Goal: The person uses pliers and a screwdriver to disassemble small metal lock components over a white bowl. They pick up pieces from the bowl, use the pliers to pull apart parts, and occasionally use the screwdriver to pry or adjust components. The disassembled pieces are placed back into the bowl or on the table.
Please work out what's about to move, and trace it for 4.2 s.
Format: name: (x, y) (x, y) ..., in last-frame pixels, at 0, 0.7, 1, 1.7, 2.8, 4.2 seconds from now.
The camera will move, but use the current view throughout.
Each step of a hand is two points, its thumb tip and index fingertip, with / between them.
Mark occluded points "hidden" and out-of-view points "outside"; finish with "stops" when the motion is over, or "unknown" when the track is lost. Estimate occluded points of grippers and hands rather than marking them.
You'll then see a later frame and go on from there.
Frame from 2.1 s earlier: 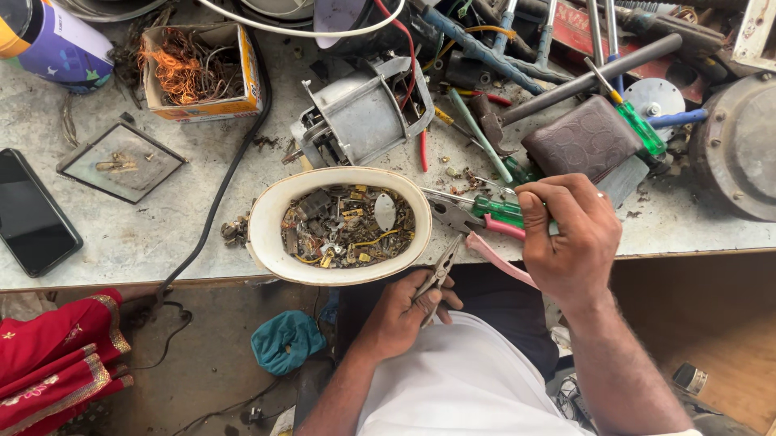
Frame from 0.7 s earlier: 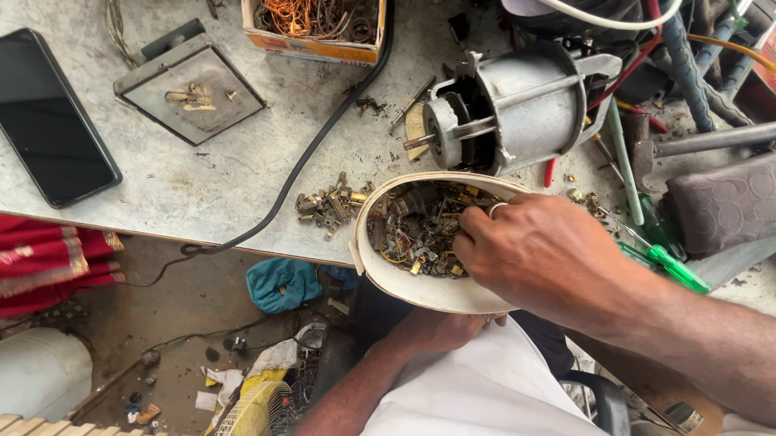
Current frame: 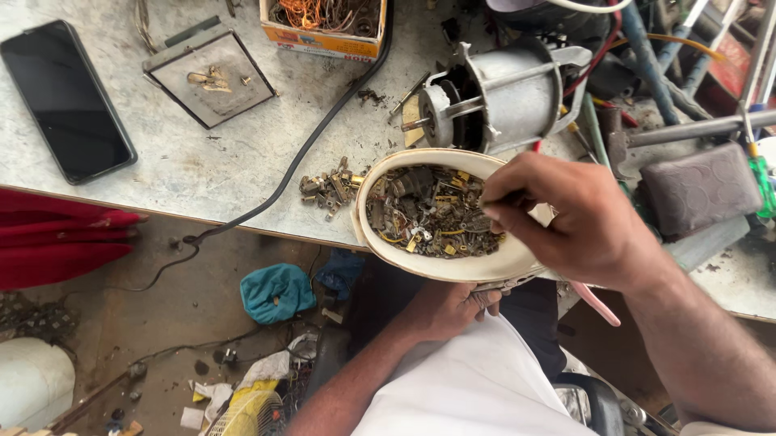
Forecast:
metal needle-nose pliers: (503, 285) (515, 291) (513, 289) (514, 290) (519, 297) hidden
left hand: (501, 295)/(498, 299) (503, 309)/(500, 312) (500, 310)/(498, 312) (502, 308)/(500, 309) (504, 308)/(504, 306) (380, 223)/(392, 205)
right hand: (494, 214)/(496, 200) (288, 108)/(286, 124) (224, 39)/(220, 53) (294, 152)/(274, 171) (483, 201)/(468, 196) (476, 228)/(461, 218)

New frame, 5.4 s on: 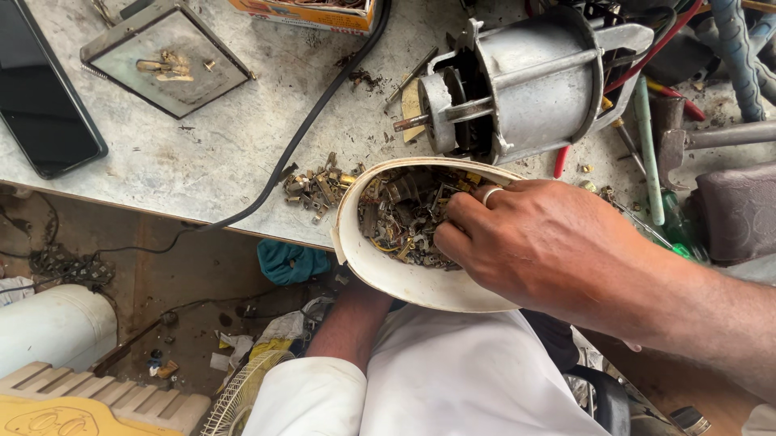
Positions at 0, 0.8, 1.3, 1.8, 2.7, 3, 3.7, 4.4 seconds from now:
left hand: (382, 202)/(401, 183) (383, 200)/(405, 187) (388, 193)/(407, 180) (388, 188)/(405, 176) (393, 184)/(408, 170) (397, 183)/(411, 170) (400, 179)/(415, 166) (448, 200)/(445, 187)
right hand: (494, 245)/(481, 233) (517, 267)/(466, 224) (483, 246)/(467, 237) (474, 251)/(469, 237) (482, 253)/(469, 241) (533, 279)/(509, 252) (496, 249)/(476, 240) (466, 287)/(469, 257)

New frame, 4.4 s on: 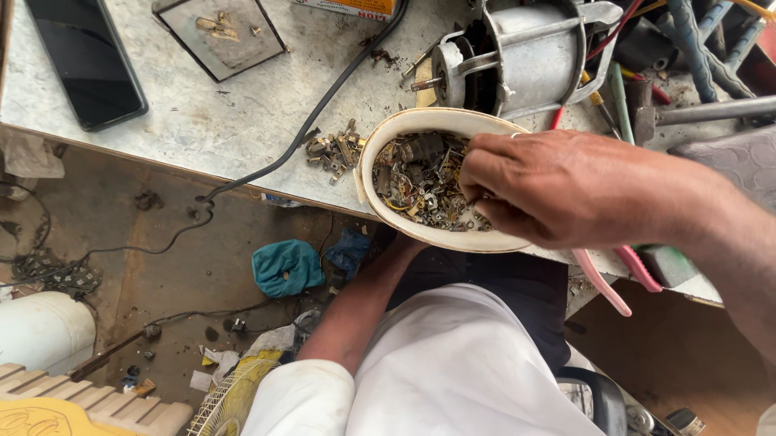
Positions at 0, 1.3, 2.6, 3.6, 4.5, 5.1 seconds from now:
metal needle-nose pliers: hidden (465, 232) (477, 250) hidden hidden hidden
left hand: (450, 194)/(446, 184) (454, 248)/(450, 237) (463, 261)/(461, 246) (455, 259)/(461, 239) (459, 255)/(462, 239) (461, 252)/(463, 239)
right hand: (481, 214)/(482, 189) (449, 196)/(448, 180) (479, 164)/(462, 158) (451, 190)/(426, 185) (516, 179)/(488, 176) (455, 204)/(439, 189)

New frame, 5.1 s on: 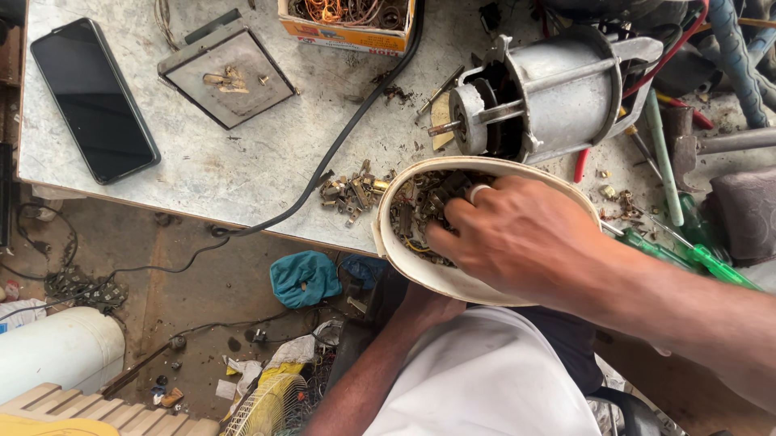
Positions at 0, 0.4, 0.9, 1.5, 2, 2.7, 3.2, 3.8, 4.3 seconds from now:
metal needle-nose pliers: hidden hidden (475, 277) (494, 275) (497, 272) (503, 278) stops
left hand: (475, 279)/(476, 265) (465, 282)/(473, 271) (469, 286)/(473, 256) (474, 282)/(472, 276) (475, 280)/(475, 274) (477, 284)/(478, 280) stops
right hand: (474, 246)/(457, 230) (480, 239)/(464, 232) (440, 210)/(435, 196) (311, 27)/(305, 16) (410, 39)/(408, 39) (355, 75)/(362, 59) (376, 88)/(353, 72) (340, 56)/(334, 52) (395, 65)/(389, 56)

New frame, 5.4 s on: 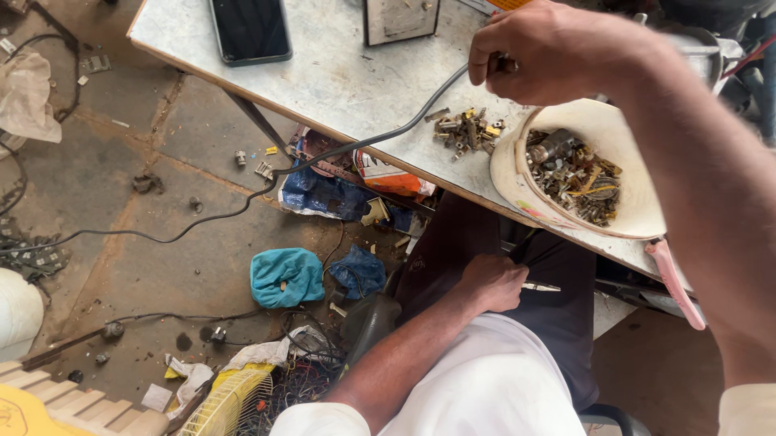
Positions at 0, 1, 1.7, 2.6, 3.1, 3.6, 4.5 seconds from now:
left hand: (508, 289)/(509, 286) (511, 292)/(506, 283) (511, 295)/(514, 277) (504, 292)/(510, 262) (521, 272)/(530, 249) (520, 275)/(527, 254) (509, 282)/(512, 257)
right hand: (492, 81)/(479, 77) (559, 89)/(545, 80) (736, 355)/(736, 341) outside (578, 206)/(543, 187) (644, 187)/(627, 167) (699, 158)/(701, 119)

